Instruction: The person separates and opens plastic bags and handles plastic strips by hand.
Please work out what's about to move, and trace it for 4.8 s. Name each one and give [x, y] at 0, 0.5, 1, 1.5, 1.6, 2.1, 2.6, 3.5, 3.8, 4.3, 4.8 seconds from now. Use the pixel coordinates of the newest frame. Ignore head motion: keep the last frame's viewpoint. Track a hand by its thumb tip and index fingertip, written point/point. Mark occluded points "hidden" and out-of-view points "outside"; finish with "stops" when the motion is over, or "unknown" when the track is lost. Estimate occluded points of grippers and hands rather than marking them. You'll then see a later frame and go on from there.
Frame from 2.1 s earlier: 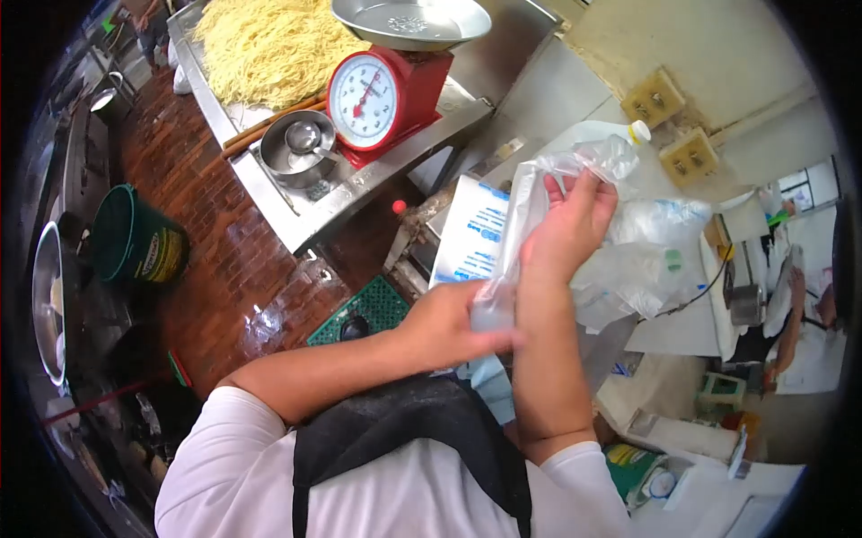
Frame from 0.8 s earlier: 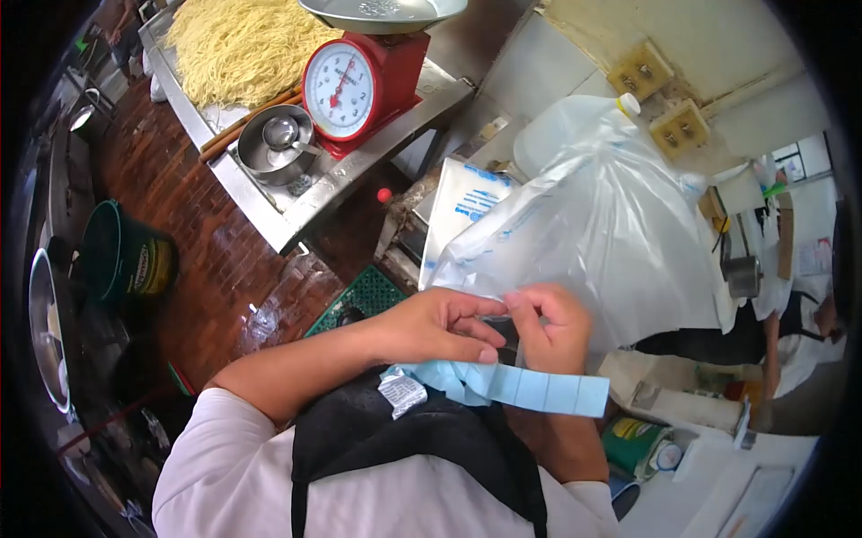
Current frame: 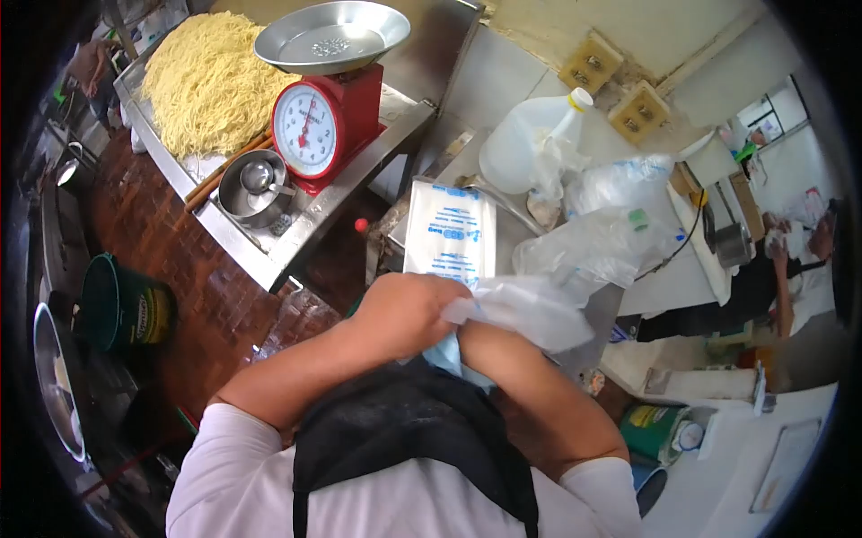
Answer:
clear plastic bag: [525, 309] [459, 319] [400, 308] [417, 288] [394, 284] [315, 393] [312, 450] [583, 260] [555, 259] stops
light blue strip of sticker labels: [447, 355] [428, 356] [381, 331] [409, 341] [412, 334] [420, 348] [434, 418] [549, 272] [507, 285] [439, 314] [426, 312]
left hand: [467, 324]/[462, 296] [441, 301]/[447, 302] [397, 286]/[403, 261] [421, 277]/[427, 281] [411, 256]/[420, 261] [419, 283]/[447, 247] [427, 391]/[443, 389] [518, 248]/[524, 256] [503, 241]/[506, 252] [451, 231]/[462, 247] [437, 298]/[443, 248]
right hand: [448, 335]/[445, 312] [505, 281]/[510, 258] [469, 277]/[477, 277] [538, 274]/[544, 275] [590, 269]/[590, 266] [473, 375]/[477, 360] [622, 351]/[571, 319] [574, 271]/[601, 250] [599, 275]/[600, 271] [460, 359]/[474, 328] [441, 313]/[442, 312]

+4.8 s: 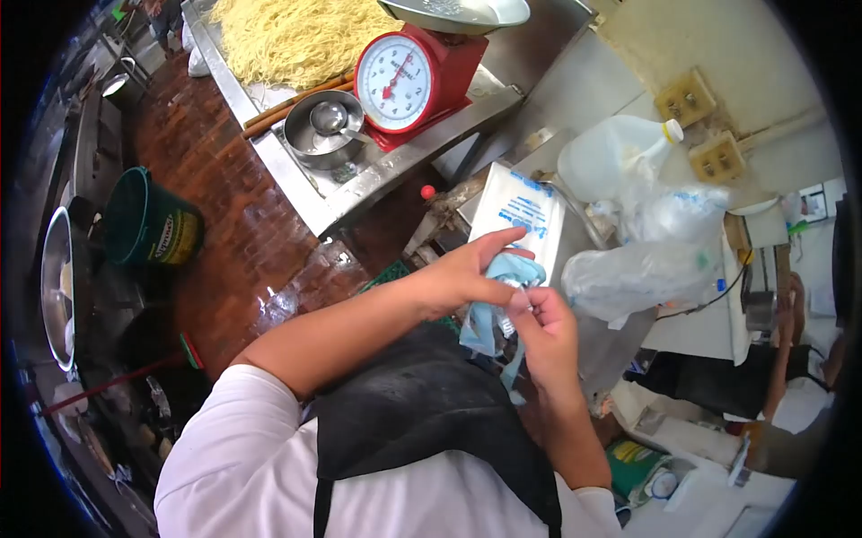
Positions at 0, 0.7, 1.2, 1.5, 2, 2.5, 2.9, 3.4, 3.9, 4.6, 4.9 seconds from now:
light blue strip of sticker labels: [498, 299] [507, 272] [520, 352] [538, 319] [521, 336] [518, 277] [505, 288] [515, 277] [525, 286] [513, 258] [539, 256]
small white printed sticker: hidden hidden hidden hidden hidden hidden hidden [514, 280] [531, 289] [639, 280] [672, 277]
left hand: [519, 287]/[527, 238] [414, 226]/[422, 235] [466, 329]/[490, 262] [497, 314]/[505, 316] [477, 285]/[488, 280] [513, 205]/[514, 196] [463, 262]/[477, 264] [516, 239]/[524, 248] [528, 262]/[531, 272] [507, 214]/[526, 221] [533, 208]/[549, 216]
right hand: [514, 303]/[512, 302] [605, 339]/[588, 320] [595, 321]/[573, 319] [608, 295]/[594, 297] [568, 375]/[558, 357] [543, 295]/[497, 293] [516, 304]/[518, 290] [505, 324]/[511, 306] [545, 298]/[552, 280] [603, 306]/[613, 303] [679, 289]/[683, 292]

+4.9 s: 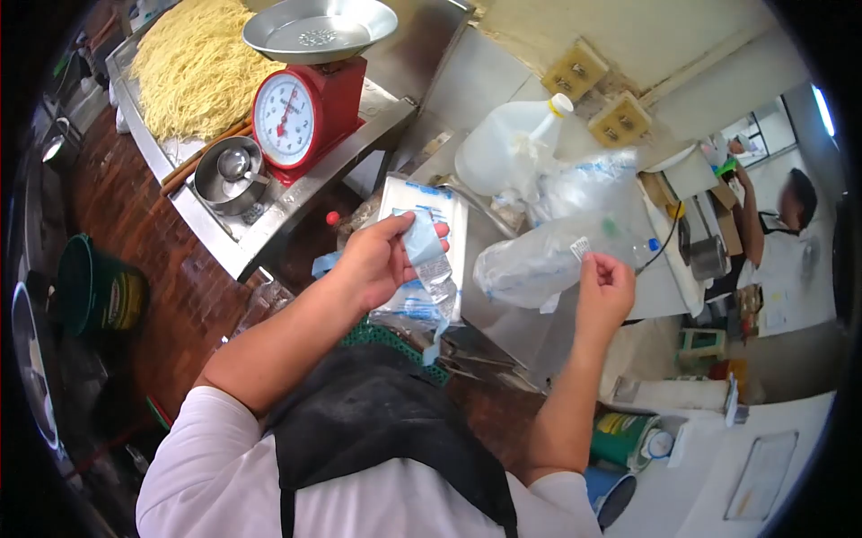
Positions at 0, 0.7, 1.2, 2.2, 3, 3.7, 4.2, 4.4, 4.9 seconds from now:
light blue strip of sticker labels: [426, 258] [466, 253] [504, 215] [423, 240] [346, 286] [372, 262] [371, 250] [376, 248] [409, 237]
clear plastic bag: hidden hidden hidden hidden hidden [426, 278] [440, 284] [502, 277] [478, 319]
left hand: [408, 214]/[430, 217] [490, 225]/[498, 219] [588, 260]/[586, 225] [469, 211]/[475, 202] [368, 304]/[354, 247] [406, 287]/[403, 276] [418, 278]/[421, 244] [418, 281]/[427, 250] [451, 269]/[457, 263]
right hand: [590, 259]/[596, 261] [597, 256]/[601, 257] [596, 263]/[601, 259] [555, 304]/[560, 300] [431, 307]/[432, 298] [422, 296]/[427, 290] [481, 279]/[473, 282] [580, 249]/[564, 244] [544, 239]/[517, 237]

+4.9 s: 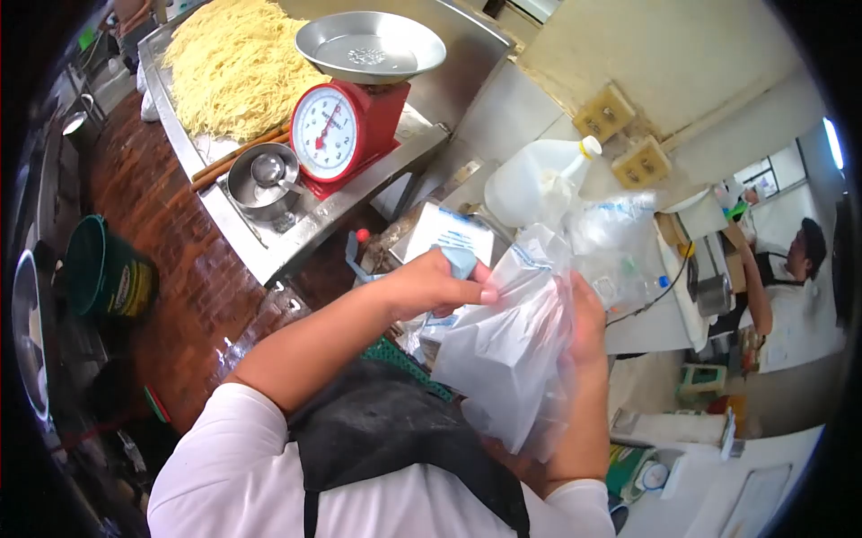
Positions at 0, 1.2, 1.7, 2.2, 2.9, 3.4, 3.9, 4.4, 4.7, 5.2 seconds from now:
light blue strip of sticker labels: [455, 264] [493, 335] [491, 332] [486, 328] [445, 262] [406, 256] [394, 254] [381, 249] [235, 284] [95, 433]
clear plastic bag: [512, 343] [534, 429] [536, 426] [525, 407] [534, 384] [524, 389] [529, 375] [516, 360] [390, 359] [173, 439]
left hand: [494, 296]/[496, 291] [512, 375]/[514, 370] [506, 373]/[506, 369] [507, 353]/[506, 354] [462, 278]/[452, 279] [431, 270]/[425, 265] [418, 269]/[415, 256] [400, 262]/[400, 262] [251, 290]/[257, 295] [96, 431]/[103, 427]
right hand: [575, 274]/[551, 272] [537, 366]/[544, 359] [525, 352]/[536, 353] [526, 327]/[530, 321] [596, 393]/[582, 381] [604, 400]/[589, 388] [620, 384]/[605, 382] [608, 362]/[611, 348] [518, 306]/[520, 303] [209, 323]/[213, 321]

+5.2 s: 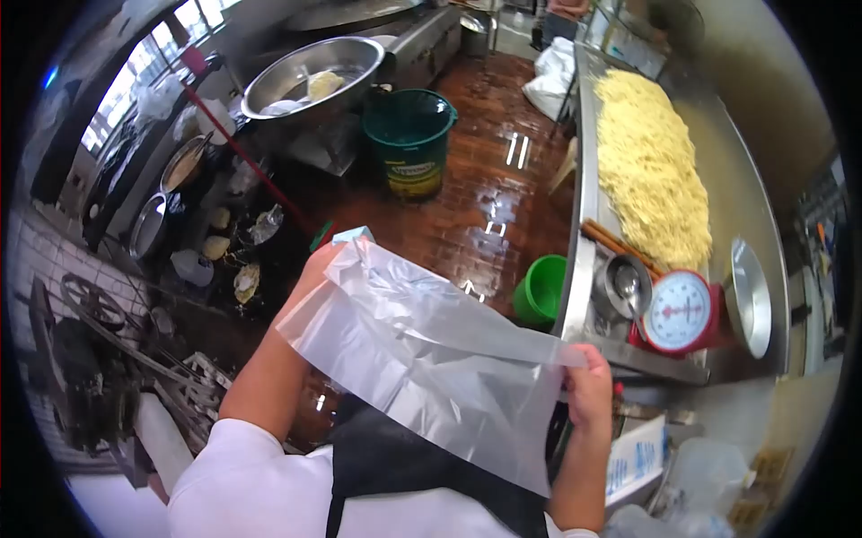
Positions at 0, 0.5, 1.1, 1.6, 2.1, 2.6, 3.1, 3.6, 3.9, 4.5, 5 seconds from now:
light blue strip of sticker labels: [350, 237] [254, 160] [284, 106] [309, 80] [358, 62] [344, 163] [440, 258] [451, 295] [471, 306] [574, 443] [571, 459]
clear plastic bag: [431, 356] [274, 159] [305, 82] [335, 60] [367, 40] [407, 111] [522, 304] [546, 362] [538, 380] [548, 498] [550, 525]
left hand: [357, 240]/[364, 248] [265, 161]/[268, 168] [296, 105]/[290, 113] [318, 80]/[316, 85] [357, 64]/[363, 75] [384, 75]/[409, 79] [484, 168]/[506, 184] [528, 237]/[534, 252] [560, 280]/[556, 286] [556, 470]/[558, 464] [566, 489]/[564, 486]
right hand: [567, 353]/[566, 352] [440, 246]/[443, 242] [407, 140]/[404, 137] [410, 116]/[415, 111] [399, 157]/[400, 166] [433, 195]/[428, 187] [533, 372]/[526, 359] [564, 432]/[564, 422] [546, 468]/[549, 459] [564, 483]/[573, 482] [568, 492]/[580, 483]

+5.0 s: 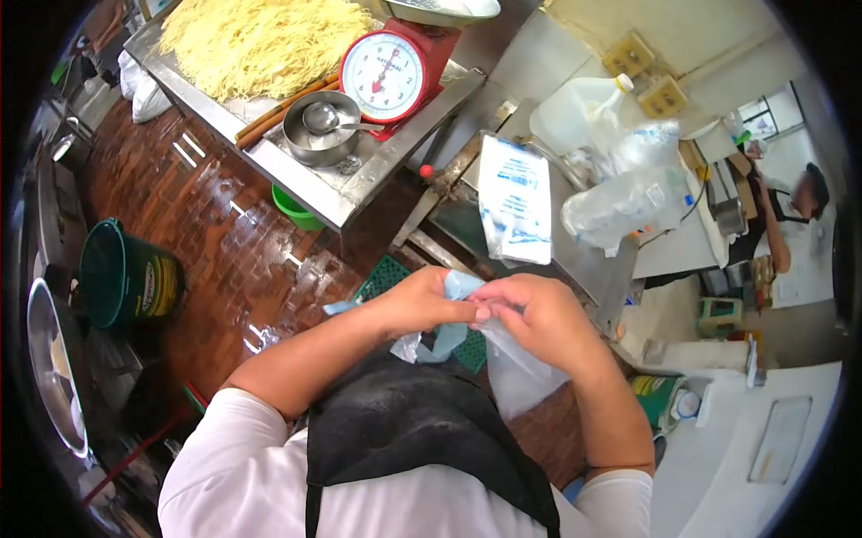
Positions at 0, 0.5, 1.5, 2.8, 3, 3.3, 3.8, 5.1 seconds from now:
light blue strip of sticker labels: [455, 293] [476, 279] [555, 303] [626, 200] [610, 225] [563, 249] [573, 235] [574, 234]
clear plastic bag: [519, 370] [514, 350] [605, 298] [674, 235] [656, 219] [611, 207] [619, 208] [619, 208]
left hand: [489, 315]/[486, 310] [501, 293]/[494, 301] [567, 255]/[569, 270] [653, 151]/[654, 157] [610, 178]/[615, 182] [569, 196]/[572, 202] [585, 197]/[584, 212] [574, 217]/[574, 218]
right hand: [494, 315]/[490, 296] [513, 305]/[518, 298] [655, 266]/[662, 258] [714, 215]/[718, 207] [651, 224]/[663, 215] [615, 227]/[620, 217] [634, 260]/[632, 257] [594, 239]/[600, 229]

